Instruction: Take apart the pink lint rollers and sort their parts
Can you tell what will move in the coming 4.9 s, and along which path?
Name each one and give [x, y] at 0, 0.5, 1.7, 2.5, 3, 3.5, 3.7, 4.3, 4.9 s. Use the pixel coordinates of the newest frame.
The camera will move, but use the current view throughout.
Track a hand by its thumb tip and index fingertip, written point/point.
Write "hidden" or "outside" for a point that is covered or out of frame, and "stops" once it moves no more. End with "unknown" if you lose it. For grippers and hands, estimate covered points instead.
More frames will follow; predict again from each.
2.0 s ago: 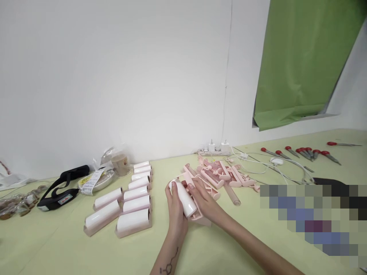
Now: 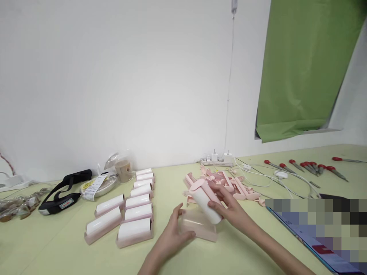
white adhesive roll: [206, 205] [195, 233] [198, 242] [199, 243] [203, 241] [204, 244] stops
pink roller frame: [212, 196] [194, 222] [198, 230] [198, 232] [197, 233] [196, 236] [197, 234] [204, 232] [204, 233]
clear roller cover: [198, 228] [202, 245] [200, 248] [202, 248] [205, 246] [207, 249] [206, 251] stops
translucent pink handle: hidden hidden [202, 216] [199, 221] [198, 225] [200, 216] [196, 219] [195, 211] [195, 210]
pink heart-shaped handle cap: hidden hidden hidden hidden hidden hidden hidden [206, 170] [195, 195]
left hand: [192, 233]/[182, 206] [193, 250]/[187, 225] [192, 250]/[187, 225] [193, 248]/[188, 225] [195, 249]/[185, 236] [196, 256]/[188, 245] [193, 247]/[175, 209] [208, 203]/[198, 215] [209, 208]/[205, 202]
right hand: [209, 202]/[205, 186] [196, 229]/[186, 216] [205, 219]/[196, 214] [198, 230]/[195, 229] [195, 228]/[192, 228] [173, 212]/[184, 205] [201, 173]/[203, 175] [208, 167]/[206, 172] [191, 199]/[192, 207]

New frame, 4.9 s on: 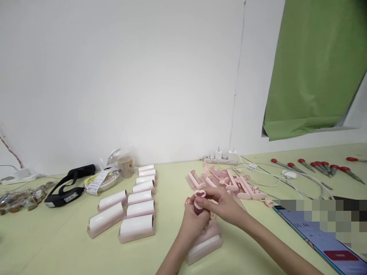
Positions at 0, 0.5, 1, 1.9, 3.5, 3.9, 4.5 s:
white adhesive roll: [205, 246] [208, 251] [206, 256] [206, 260] [171, 166] stops
pink roller frame: [207, 233] [210, 240] [208, 244] [213, 251] [171, 163] stops
clear roller cover: [206, 251] [209, 257] [206, 264] hidden [172, 168] stops
translucent pink handle: [198, 209] [200, 215] [201, 220] [201, 230] [169, 154] stops
pink heart-shaped handle cap: [200, 196] [203, 200] [203, 203] [199, 206] [169, 146] stops
white adhesive roll: [137, 226] [137, 226] [137, 226] [137, 226] hidden [164, 238] [211, 200]
clear roller cover: [138, 236] [138, 236] [138, 236] [138, 236] hidden [162, 247] [179, 199]
left hand: [212, 207]/[208, 201] [217, 214]/[208, 204] [202, 222]/[208, 220] [194, 215]/[200, 240] unknown
right hand: [195, 198]/[195, 206] [197, 204]/[199, 216] [190, 203]/[188, 209] [189, 219]/[175, 224] [167, 149]/[168, 146] [181, 203]/[175, 198] [209, 192]/[204, 193]

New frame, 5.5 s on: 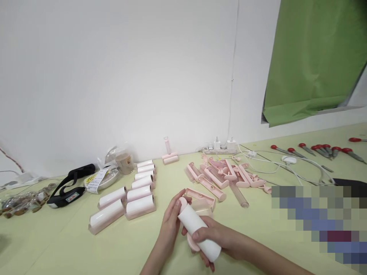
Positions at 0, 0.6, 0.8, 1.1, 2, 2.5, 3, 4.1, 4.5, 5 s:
white adhesive roll: [199, 231] [201, 233] [203, 232] [172, 203] [174, 190] [164, 193] [173, 197] [197, 239] [197, 245] [186, 212]
clear roller cover: [203, 212] [203, 212] [203, 212] [203, 212] [203, 212] [203, 212] [203, 212] [203, 212] [203, 212] [200, 221]
pink roller frame: [200, 199] [200, 199] [200, 199] [200, 199] [197, 191] [197, 189] [181, 193] [209, 252] [210, 258] [194, 210]
round pink end cap: [182, 204] [183, 210] [186, 210] [151, 197] hidden hidden hidden hidden hidden hidden
round pink end cap: [193, 242] [195, 244] [195, 242] [195, 211] [177, 198] [170, 201] [181, 208] hidden hidden hidden
left hand: [179, 200]/[184, 192] [181, 202]/[191, 199] [189, 215]/[192, 199] [162, 199]/[159, 186] [169, 176]/[176, 176] [159, 182]/[162, 183] [168, 183]/[172, 183] outside/[210, 226] outside/[211, 232] [187, 199]/[174, 180]
right hand: [193, 239]/[185, 232] [197, 242]/[187, 237] [197, 240]/[187, 234] [200, 196]/[190, 204] [176, 200]/[168, 175] [189, 180]/[194, 185] [179, 180]/[178, 185] [218, 248]/[215, 239] [219, 242]/[214, 247] [199, 221]/[193, 196]

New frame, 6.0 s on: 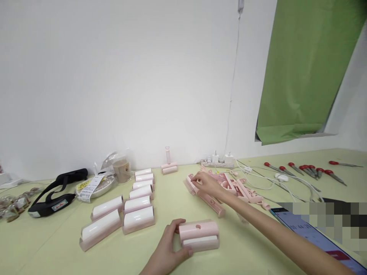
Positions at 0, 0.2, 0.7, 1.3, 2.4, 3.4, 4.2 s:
pink roller frame: [198, 229] [198, 229] [198, 230] [199, 231] [201, 232] [205, 235] [205, 235]
translucent pink handle: [189, 186] [188, 185] [202, 208] [201, 213] [197, 216] [199, 219] [198, 219]
pink heart-shaped handle cap: hidden hidden hidden hidden [221, 179] [198, 196] [197, 195]
left hand: [188, 251]/[184, 222] [189, 251]/[185, 224] [190, 250]/[185, 224] [189, 250]/[184, 221] [206, 210]/[189, 182] [196, 208]/[205, 213] [187, 192]/[205, 209]
right hand: [193, 183]/[192, 185] [181, 183]/[182, 179] [204, 213]/[203, 208] [204, 222]/[206, 213] [224, 185]/[221, 185] [196, 206]/[196, 197] [195, 198]/[196, 204]

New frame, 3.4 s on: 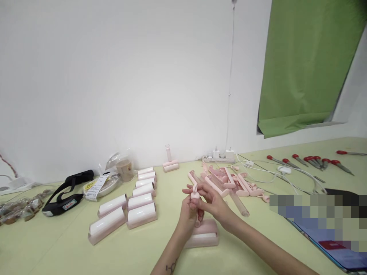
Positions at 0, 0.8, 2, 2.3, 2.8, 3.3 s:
left hand: [193, 203]/[203, 207] [185, 188]/[204, 204] [193, 197]/[199, 212] [185, 196]/[198, 205] [188, 202]/[198, 217] [184, 193]/[202, 216]
right hand: [193, 201]/[193, 193] [192, 193]/[193, 199] [182, 194]/[178, 199] [188, 197]/[183, 203] [184, 201]/[176, 198] [186, 184]/[181, 197]

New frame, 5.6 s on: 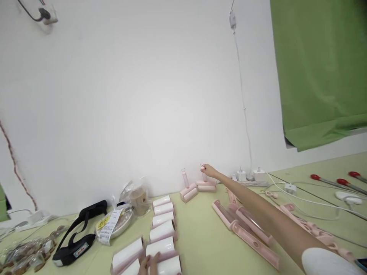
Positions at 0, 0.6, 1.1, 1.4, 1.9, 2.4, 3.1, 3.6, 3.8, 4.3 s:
white adhesive roll: [169, 267] [170, 272] [170, 274] outside [242, 258] [246, 261] [257, 253] outside outside outside
clear roller cover: hidden hidden outside outside [232, 259] [226, 270] [208, 229] [225, 258] stops
round pink end cap: hidden hidden hidden hidden hidden hidden [242, 253] [228, 264] [208, 248] [230, 268]
round pink end cap: hidden hidden hidden hidden hidden hidden hidden hidden [231, 274] outside
right hand: [198, 168]/[198, 165] [186, 197]/[185, 192] [200, 191]/[199, 188] [214, 261]/[202, 244] [238, 236]/[225, 248] [239, 246]/[229, 245] [254, 245]/[241, 241] [240, 261]/[224, 251] outside/[224, 260] outside

